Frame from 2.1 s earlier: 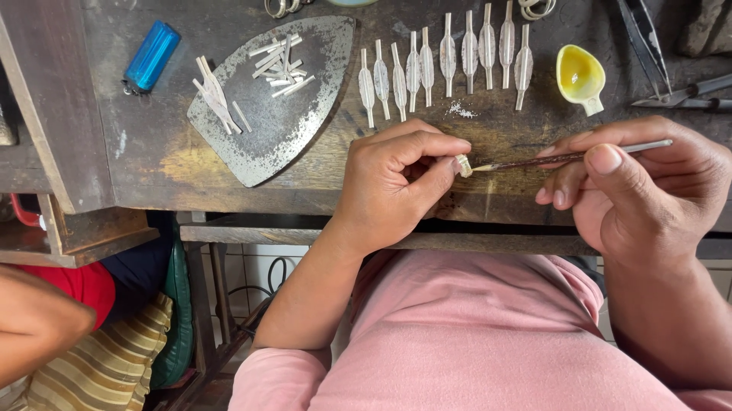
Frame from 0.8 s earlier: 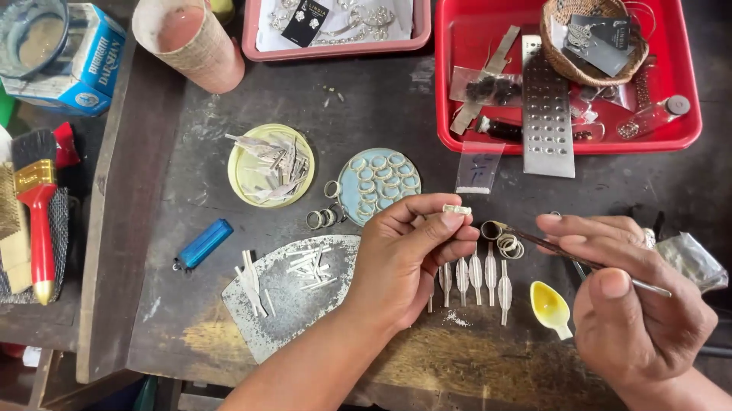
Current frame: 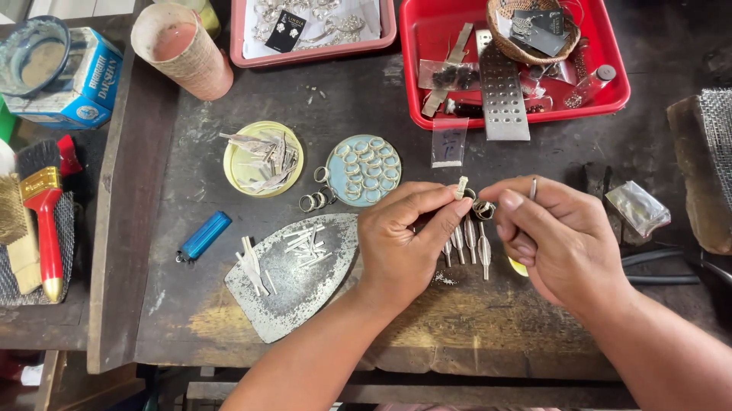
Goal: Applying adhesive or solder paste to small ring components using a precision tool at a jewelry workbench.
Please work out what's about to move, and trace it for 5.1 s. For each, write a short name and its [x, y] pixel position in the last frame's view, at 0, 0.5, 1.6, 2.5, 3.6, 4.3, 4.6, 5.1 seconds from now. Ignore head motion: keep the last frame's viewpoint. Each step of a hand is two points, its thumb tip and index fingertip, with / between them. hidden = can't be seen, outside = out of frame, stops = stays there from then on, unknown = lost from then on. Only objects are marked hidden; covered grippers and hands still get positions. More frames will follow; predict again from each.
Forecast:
small silver ring: [462, 187] [482, 200] [478, 235] [465, 214] [451, 184] [443, 173] stops
thin brown paintbrush: [532, 196] [525, 200] [521, 245] [525, 237] [518, 235] [510, 242] stops
left hand: [466, 206]/[461, 193] [483, 218]/[481, 201] [470, 226]/[482, 202] [460, 206]/[467, 198] [449, 198]/[443, 187] [446, 191]/[443, 184] stops
right hand: [505, 198]/[482, 197] [499, 209]/[489, 225] [490, 224]/[484, 221] [491, 212]/[489, 208] [486, 214]/[485, 207] [476, 224]/[473, 200] stops

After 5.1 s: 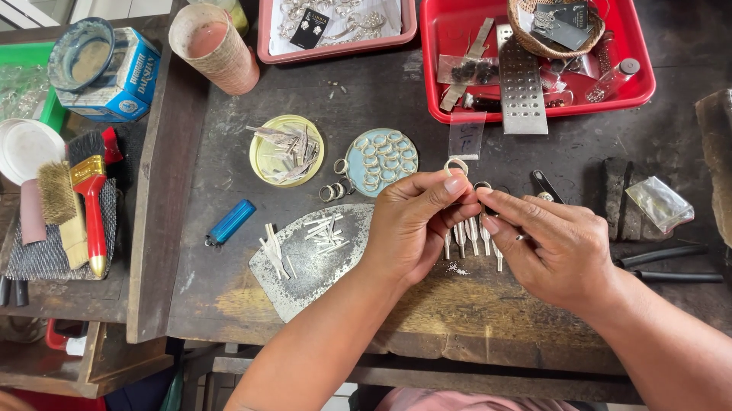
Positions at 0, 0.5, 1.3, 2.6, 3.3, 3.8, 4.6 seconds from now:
small silver ring: [455, 169] [458, 171] [470, 182] [457, 169] [451, 176] [465, 188] [465, 259]
thin brown paintbrush: [520, 236] [522, 237] [521, 236] [521, 243] [522, 244] [605, 190] [623, 264]
left hand: [460, 186]/[458, 182] [461, 185]/[459, 181] [478, 202]/[472, 194] [452, 181]/[459, 183] [450, 182]/[462, 183] [467, 186]/[471, 178] [460, 251]/[469, 245]
right hand: [490, 217]/[484, 194] [490, 218]/[487, 195] [489, 218]/[487, 197] [488, 219]/[484, 194] [488, 220]/[485, 197] [611, 176]/[549, 153] [618, 260]/[622, 258]

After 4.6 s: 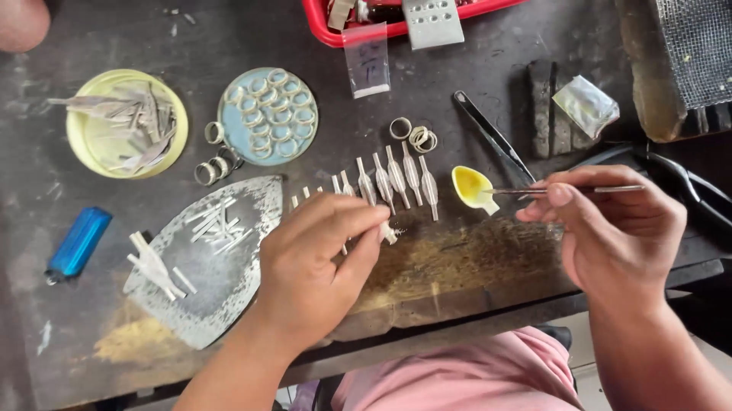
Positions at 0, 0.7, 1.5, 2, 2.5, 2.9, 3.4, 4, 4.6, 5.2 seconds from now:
small silver ring: [388, 233] [391, 226] [380, 236] [398, 252] [400, 256] [399, 256] [401, 255] [399, 242] [397, 238] [396, 252]
thin brown paintbrush: [560, 191] [542, 191] [556, 202] [489, 235] [481, 241] [481, 240] [482, 242] [551, 194] [547, 195] [488, 242]
left hand: [380, 223]/[388, 216] [382, 218]/[385, 210] [372, 224]/[377, 224] [393, 238]/[396, 240] [393, 241]/[401, 246] [393, 240]/[401, 245] [395, 238]/[403, 243] [389, 231]/[397, 229] [388, 226]/[395, 225] [391, 240]/[398, 239]
right hand: [555, 188]/[558, 184] [527, 187]/[537, 188] [561, 201]/[556, 199] [498, 234]/[488, 230] [487, 245]/[481, 234] [484, 244]/[478, 233] [485, 246]/[477, 236] [543, 184]/[541, 184] [539, 185]/[538, 185] [495, 244]/[482, 235]

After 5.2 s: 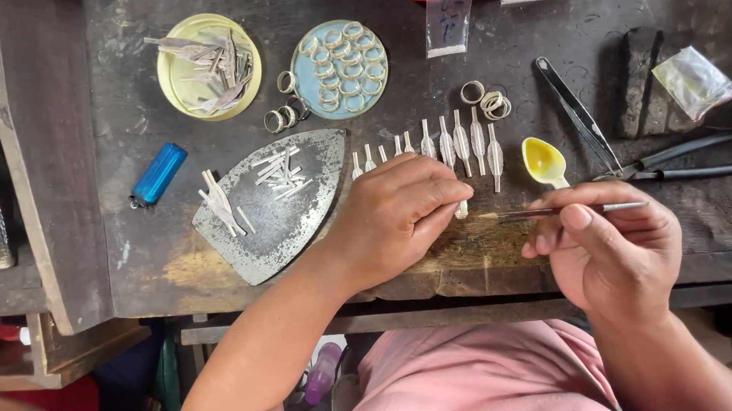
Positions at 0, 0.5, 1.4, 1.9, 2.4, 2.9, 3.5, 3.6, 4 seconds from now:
small silver ring: [462, 209] [462, 212] [464, 213] [437, 180] [428, 167] [427, 169] [427, 170] [428, 171] [434, 176]
thin brown paintbrush: [562, 211] [550, 213] [551, 214] [574, 198] [527, 192] [523, 194] [530, 195] [528, 195] [540, 191]
left hand: [457, 198]/[467, 195] [461, 198]/[467, 201] [460, 197]/[470, 201] [436, 177]/[444, 166] [420, 157]/[423, 155] [419, 157]/[423, 158] [417, 156]/[424, 158] [417, 156]/[425, 160] [427, 169]/[432, 165]
right hand: [570, 213]/[555, 205] [552, 216]/[540, 204] [551, 216]/[543, 206] [587, 203]/[563, 187] [520, 187]/[522, 185] [514, 188]/[519, 191] [519, 188]/[524, 188] [518, 185]/[523, 188] [534, 189]/[530, 185]

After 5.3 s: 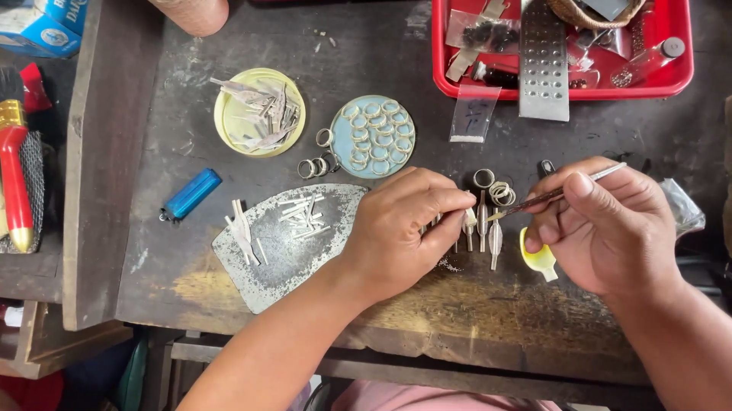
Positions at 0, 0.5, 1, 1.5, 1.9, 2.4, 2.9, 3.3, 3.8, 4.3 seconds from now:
small silver ring: [470, 218] [471, 222] [472, 222] [472, 222] [468, 214] [473, 197] stops
left hand: [463, 208]/[471, 200] [465, 206]/[475, 203] [465, 209]/[473, 203] [466, 208]/[473, 203] [459, 207]/[474, 194] [482, 215]/[473, 208] stops
right hand: [571, 183]/[545, 195] [562, 188]/[540, 196] [564, 197]/[542, 196] [563, 209]/[547, 189] [579, 200]/[561, 182] [584, 189]/[568, 183] [572, 192]/[554, 187] stops

